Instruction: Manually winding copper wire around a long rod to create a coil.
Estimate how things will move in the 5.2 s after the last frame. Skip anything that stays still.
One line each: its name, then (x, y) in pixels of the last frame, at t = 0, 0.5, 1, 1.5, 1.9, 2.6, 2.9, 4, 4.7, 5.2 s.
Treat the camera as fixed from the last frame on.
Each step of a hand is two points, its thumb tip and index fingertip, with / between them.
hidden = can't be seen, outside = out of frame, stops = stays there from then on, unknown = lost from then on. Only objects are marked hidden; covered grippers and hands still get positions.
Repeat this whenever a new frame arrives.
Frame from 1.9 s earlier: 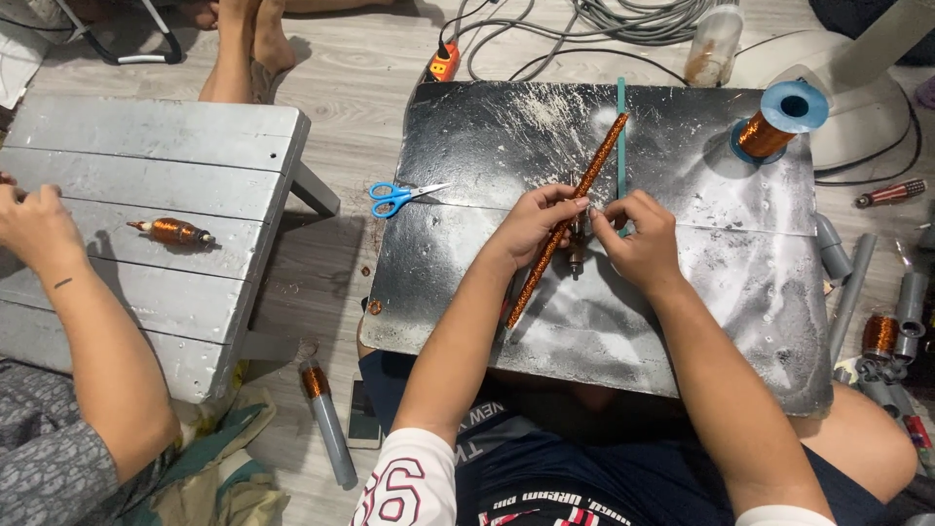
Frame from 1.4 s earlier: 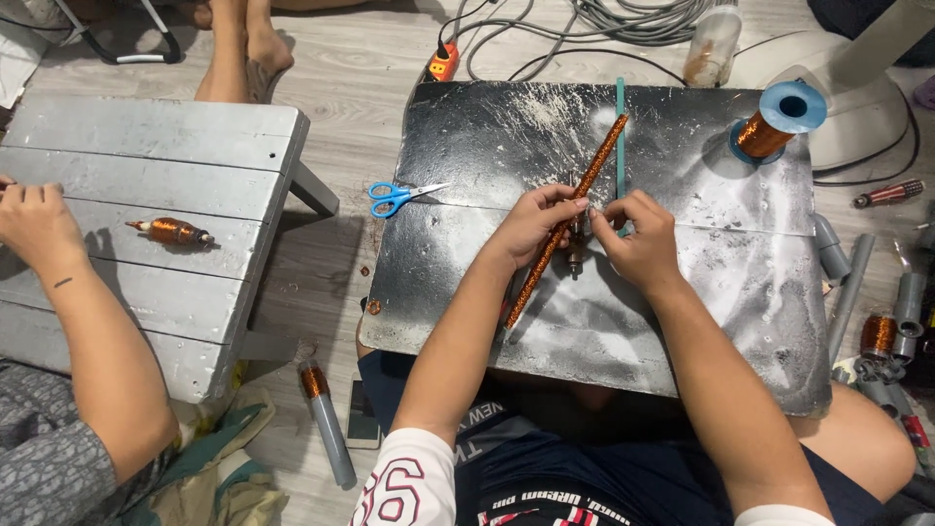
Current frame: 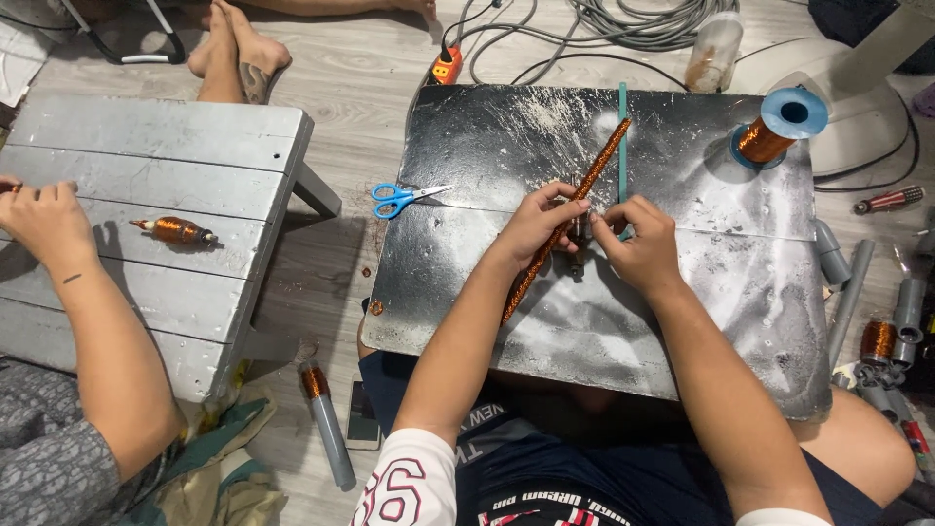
long rod wrapped in copper wire: (567, 221) (561, 219) (553, 222) (538, 206) (521, 204) (522, 209) (508, 204) (515, 207) (558, 199) (545, 208)
dark motor armature with copper windings: (579, 243) (575, 239) (574, 241) (572, 236) (568, 225) (600, 210) (593, 213) (604, 202) (619, 191) (617, 185)
left hand: (585, 203)/(582, 198) (579, 197)/(575, 194) (575, 200)/(568, 196) (566, 192)/(558, 176) (545, 182)/(539, 165) (541, 190)/(541, 171) (522, 186)/(520, 166) (535, 176)/(531, 156) (584, 165)/(578, 153) (576, 182)/(570, 170)
right hand: (590, 216)/(604, 228) (591, 215)/(604, 230) (594, 215)/(600, 224) (584, 226)/(594, 207) (569, 248)/(584, 189) (608, 228)/(627, 183) (590, 239)/(612, 186) (618, 211)/(630, 208) (624, 217)/(644, 202) (636, 202)/(648, 189)

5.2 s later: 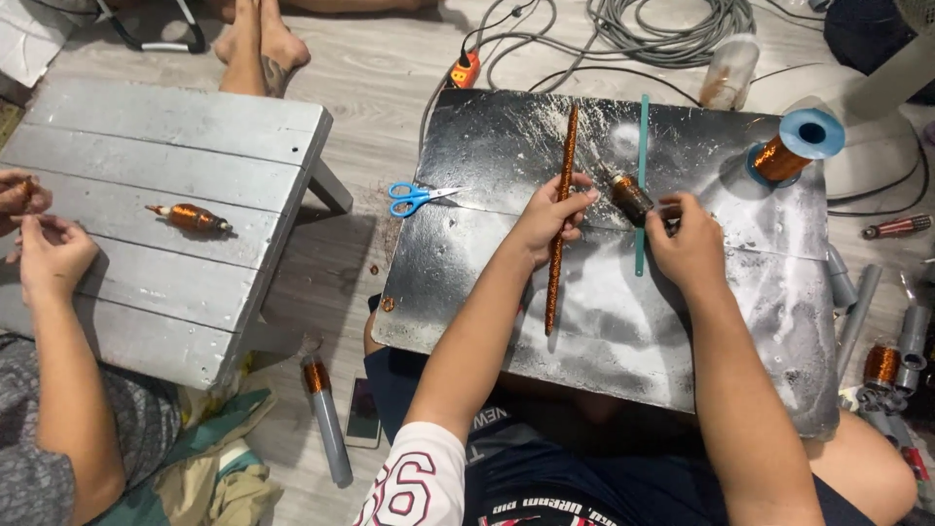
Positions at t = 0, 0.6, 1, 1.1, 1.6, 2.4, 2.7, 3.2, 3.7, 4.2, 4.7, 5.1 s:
long rod wrapped in copper wire: (561, 218) (555, 213) (549, 208) (549, 209) (544, 207) (548, 208) (548, 207) (559, 221) (574, 225) (586, 213) (582, 222) (587, 229)
dark motor armature with copper windings: (633, 200) (626, 206) (628, 209) (629, 211) (630, 209) (628, 208) (628, 207) (623, 203) (621, 207) stops
left hand: (594, 194)/(588, 182) (582, 180)/(574, 171) (573, 178)/(569, 166) (572, 177)/(567, 166) (566, 175)/(560, 162) (571, 178)/(563, 164) (573, 178)/(565, 164) (592, 196)/(588, 184) (598, 190)/(608, 191) (590, 178)/(612, 189) (599, 192)/(609, 197) (602, 199)/(611, 206)
right hand: (650, 218)/(663, 206) (640, 227)/(656, 192) (644, 231)/(653, 191) (643, 230)/(655, 190) (649, 229)/(655, 194) (653, 221)/(660, 192) (650, 221)/(660, 193) (608, 224)/(625, 176) (627, 223)/(628, 213) (644, 212)/(642, 203) (644, 218)/(638, 207) (638, 217)/(637, 207)

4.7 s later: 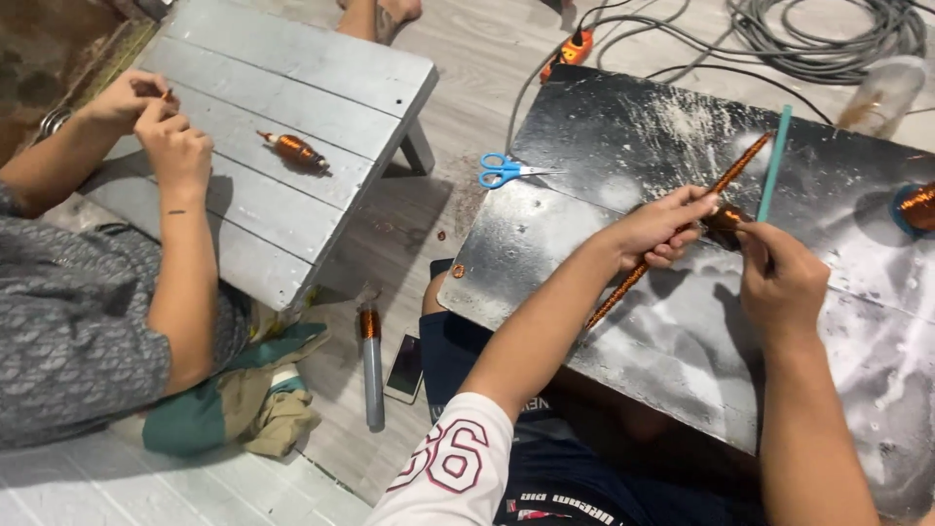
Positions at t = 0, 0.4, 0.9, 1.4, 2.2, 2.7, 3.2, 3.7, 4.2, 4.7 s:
long rod wrapped in copper wire: (678, 231) (680, 240) (676, 237) (694, 237) (683, 247) (692, 248) (683, 239) (693, 260) (706, 246) (678, 248)
dark motor armature with copper windings: (726, 224) (725, 231) (721, 229) (726, 235) (729, 227) (732, 230) (725, 230) (736, 256) (727, 247) (721, 248)
left hand: (707, 202)/(715, 210) (707, 211)/(715, 220) (699, 205)/(726, 218) (707, 224)/(723, 214) (709, 226)/(713, 230) (709, 234)/(724, 231) (712, 239)/(714, 228) (711, 232)/(719, 229) (715, 248)/(732, 232) (696, 211)/(714, 210)
right hand: (752, 240)/(749, 227) (746, 238)/(748, 227) (736, 238)/(744, 230) (743, 242)/(751, 233) (728, 243)/(735, 235) (734, 238)/(739, 232) (725, 240)/(749, 266) (750, 256)/(757, 273) (750, 232)/(761, 236) (741, 237)/(748, 249)

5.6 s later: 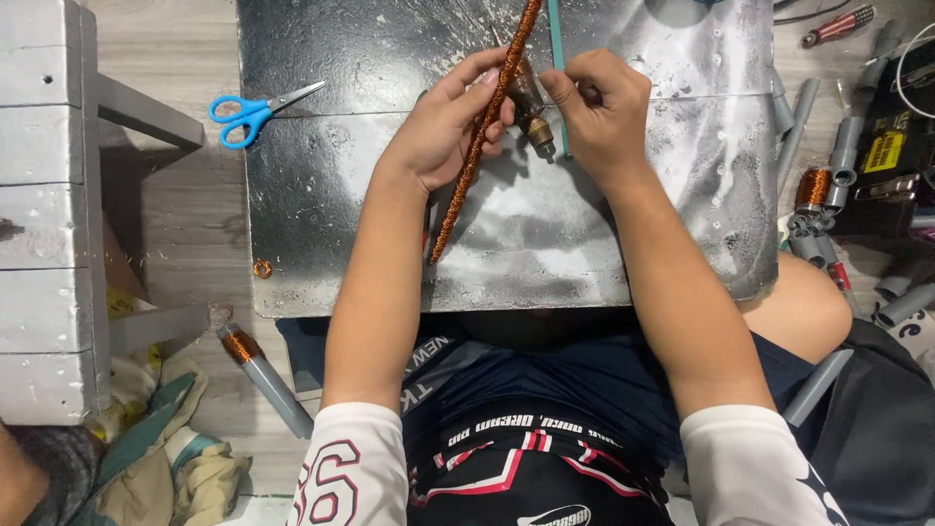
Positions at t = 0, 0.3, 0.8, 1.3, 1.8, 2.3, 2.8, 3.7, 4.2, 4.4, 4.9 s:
long rod wrapped in copper wire: (485, 129) (487, 129) (496, 131) (496, 137) (489, 144) (470, 148) (479, 161) (479, 186) (482, 189) (470, 198) (450, 181)
dark motor armature with copper windings: (527, 107) (528, 118) (528, 113) (527, 104) (529, 107) (524, 103) (528, 118) (526, 136) (526, 135) (525, 135) (490, 143)
left hand: (493, 79)/(513, 52) (514, 105)/(515, 91) (505, 82)/(528, 76) (520, 99)/(516, 104) (505, 83)/(522, 85) (497, 67)/(522, 54) (494, 68)/(511, 55) (494, 79)/(509, 74) (523, 116)/(514, 98) (514, 114)/(511, 97) (490, 67)/(488, 62)
right hand: (541, 73)/(559, 89) (529, 80)/(551, 86) (522, 81)/(550, 85) (526, 82)/(547, 85) (542, 70)/(546, 55) (531, 79)/(536, 85) (538, 71)/(536, 77) (519, 98)/(517, 89) (525, 101)/(533, 98) (524, 108)/(553, 125) (535, 89)/(521, 95)

